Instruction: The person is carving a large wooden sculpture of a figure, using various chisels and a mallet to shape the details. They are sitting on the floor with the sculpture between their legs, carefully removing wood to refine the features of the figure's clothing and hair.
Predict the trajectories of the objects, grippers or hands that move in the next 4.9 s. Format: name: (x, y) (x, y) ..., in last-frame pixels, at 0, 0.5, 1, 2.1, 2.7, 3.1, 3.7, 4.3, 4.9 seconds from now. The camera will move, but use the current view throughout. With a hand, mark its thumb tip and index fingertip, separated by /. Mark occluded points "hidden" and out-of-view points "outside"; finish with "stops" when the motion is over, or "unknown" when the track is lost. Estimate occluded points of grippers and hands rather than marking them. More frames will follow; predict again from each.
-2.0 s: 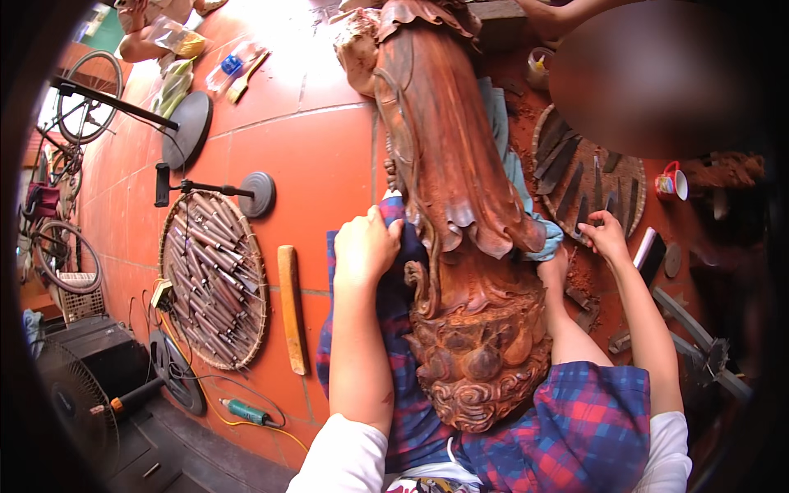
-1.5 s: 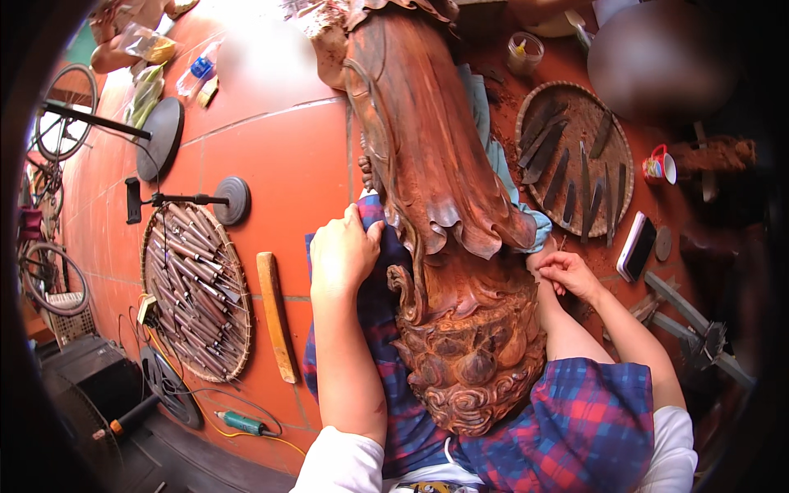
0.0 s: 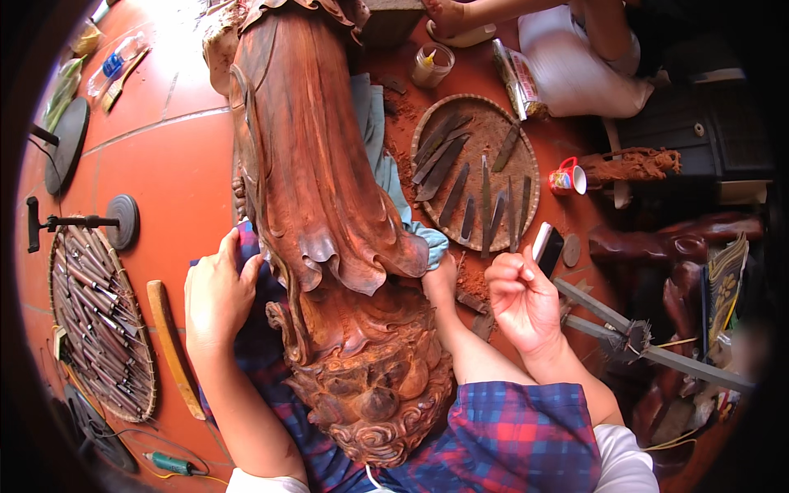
short dark steel scraper blade: (469, 217) (469, 217) (469, 217) (469, 217) (468, 216) (468, 216) (450, 258) (400, 365) (380, 376)
left hand: (256, 259)/(229, 235) (252, 261)/(233, 235) (261, 258)/(237, 239) (257, 259)/(234, 236) (252, 260)/(235, 233) (251, 260)/(234, 234) (267, 255)/(242, 234) (273, 249)/(249, 242) (275, 247)/(253, 248)
right hand: (533, 245)/(534, 274) (482, 217)/(483, 232) (447, 197)/(461, 211) (510, 207)/(515, 214) (436, 199)/(442, 211) (461, 209)/(470, 213) (539, 213)/(535, 211) (414, 343)/(420, 329) (402, 342)/(416, 348)

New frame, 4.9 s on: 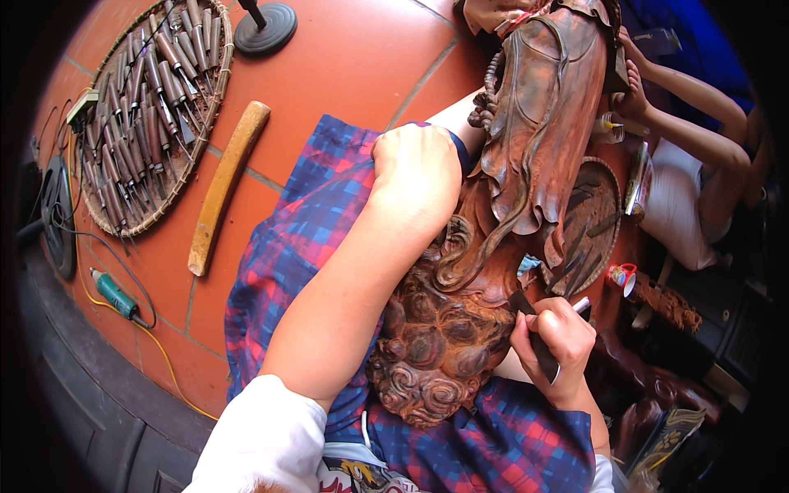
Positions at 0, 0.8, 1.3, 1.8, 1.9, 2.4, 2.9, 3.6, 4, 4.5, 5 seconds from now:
short dark steel scraper blade: (534, 335) (531, 336) (529, 332) (524, 328) (527, 336) (614, 282) (537, 259) (556, 259) stops
long round-ended steel scraper blade: (557, 229) (557, 229) (557, 229) (557, 229) (557, 229) (557, 229) (557, 229) (655, 332) (599, 354) (576, 353) (568, 347)
left hand: (449, 167)/(425, 152) (447, 165)/(424, 149) (447, 165)/(425, 146) (447, 164)/(423, 143) (446, 163)/(424, 143) (435, 162)/(418, 131) (421, 160)/(407, 123) (436, 164)/(420, 129) (438, 163)/(418, 131) (441, 164)/(421, 131) (445, 161)/(423, 136)
right hand: (521, 317)/(537, 327) (518, 320)/(536, 332) (518, 320)/(532, 332) (511, 321)/(522, 327) (514, 328)/(524, 332) (602, 280)/(606, 270) (545, 230)/(550, 243) (648, 345)/(644, 319) (588, 333)/(575, 319) (539, 318)/(540, 321) (526, 307)/(526, 306)

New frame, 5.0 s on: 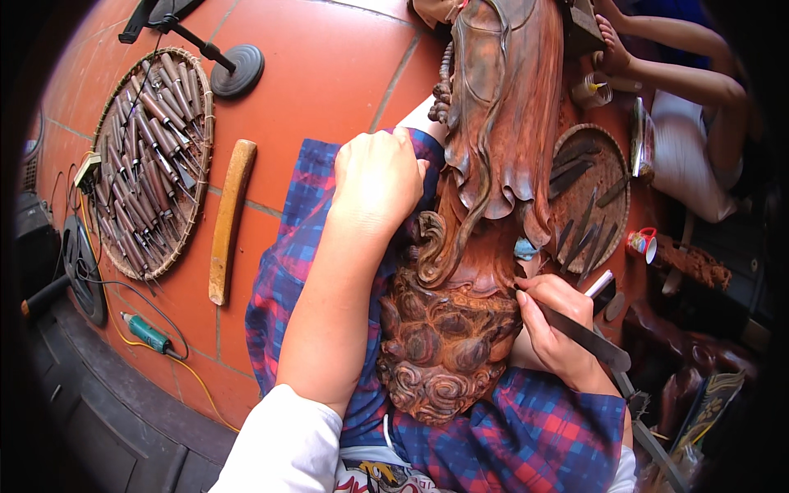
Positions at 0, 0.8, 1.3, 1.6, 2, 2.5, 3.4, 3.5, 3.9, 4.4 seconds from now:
long round-ended steel scraper blade: (574, 330) (576, 318) (656, 289) (663, 274) (617, 327) (569, 322) (581, 318) (567, 314) (579, 316) (575, 311)
right hand: (524, 294)/(525, 293) (525, 288)/(525, 291) (633, 287)/(615, 301) (648, 306)/(680, 246) (627, 330)/(595, 309) (536, 300)/(546, 297) (530, 291)/(526, 287) stops

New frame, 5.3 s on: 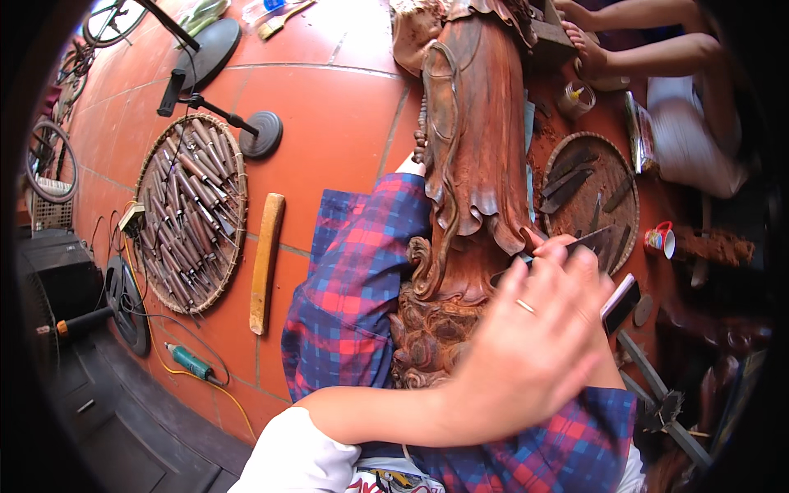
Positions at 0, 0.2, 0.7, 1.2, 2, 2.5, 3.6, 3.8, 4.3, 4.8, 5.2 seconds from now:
long round-ended steel scraper blade: (551, 256) (550, 258) (550, 256) (552, 256) (551, 254) (553, 258) (552, 258) (553, 256) (579, 301) (592, 295) (593, 281)
left hand: (590, 355)/(605, 281) (583, 353)/(600, 287) (585, 344)/(597, 267) (587, 346)/(588, 255) (579, 334)/(573, 251) (584, 343)/(578, 254) (588, 361)/(580, 258) (584, 358)/(583, 263) (572, 408)/(604, 373) (533, 388)/(541, 374) (526, 381)/(538, 364)
right hand: (540, 267)/(545, 254) (530, 269)/(534, 260) (532, 266)/(534, 261) (558, 259)/(531, 258) (552, 256)/(535, 257) (552, 261)/(538, 261) (558, 258)/(538, 262) (563, 261)/(547, 266) (582, 304)/(573, 295) (597, 295)/(594, 286) (607, 268)/(588, 274)

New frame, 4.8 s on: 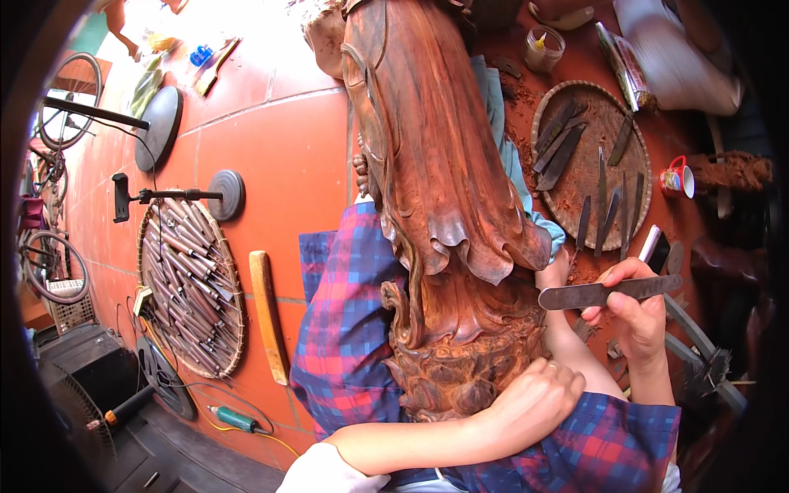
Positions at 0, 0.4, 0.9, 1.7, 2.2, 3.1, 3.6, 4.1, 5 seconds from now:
long round-ended steel scraper blade: (609, 292) (604, 275) (610, 277) (592, 202) (558, 283) (561, 288) (566, 287) stops
left hand: (560, 398)/(567, 380) (552, 390)/(564, 368) (556, 385)/(557, 376) (553, 388)/(561, 373) (558, 366)/(557, 357) (562, 375)/(563, 366) (563, 377)/(560, 369) stops
right hand: (615, 293)/(610, 279) (623, 255)/(601, 266) (610, 266)/(603, 275) (592, 203)/(591, 197) (567, 257)/(571, 282) (568, 303)/(571, 300) (579, 292)/(568, 307) (567, 311)/(562, 313) (564, 305)/(560, 311)

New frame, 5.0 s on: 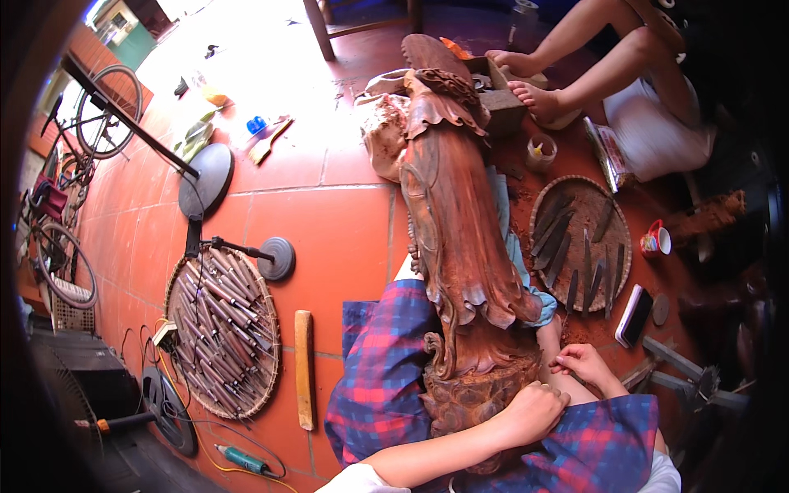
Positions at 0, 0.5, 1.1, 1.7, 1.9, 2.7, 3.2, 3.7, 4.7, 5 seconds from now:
long round-ended steel scraper blade: (561, 341) (557, 326) (565, 321) (562, 327) (564, 328) (558, 260) stops
left hand: (559, 411)/(559, 402) (561, 408)/(568, 388) (569, 406)/(581, 380) (392, 286)/(370, 277) (404, 285)/(376, 273) (389, 280)/(367, 273) (401, 274)/(376, 272) (400, 273)/(376, 272) (386, 277)/(372, 269) (381, 276)/(367, 270)
right hand: (559, 358)/(556, 363) (569, 327)/(565, 331) (571, 324)/(572, 330) (553, 349)/(559, 351) (548, 351)/(559, 344) (556, 306)/(559, 296) (541, 321)/(538, 311) (534, 317)/(531, 305) (528, 321)/(535, 313) (525, 325)/(532, 315)

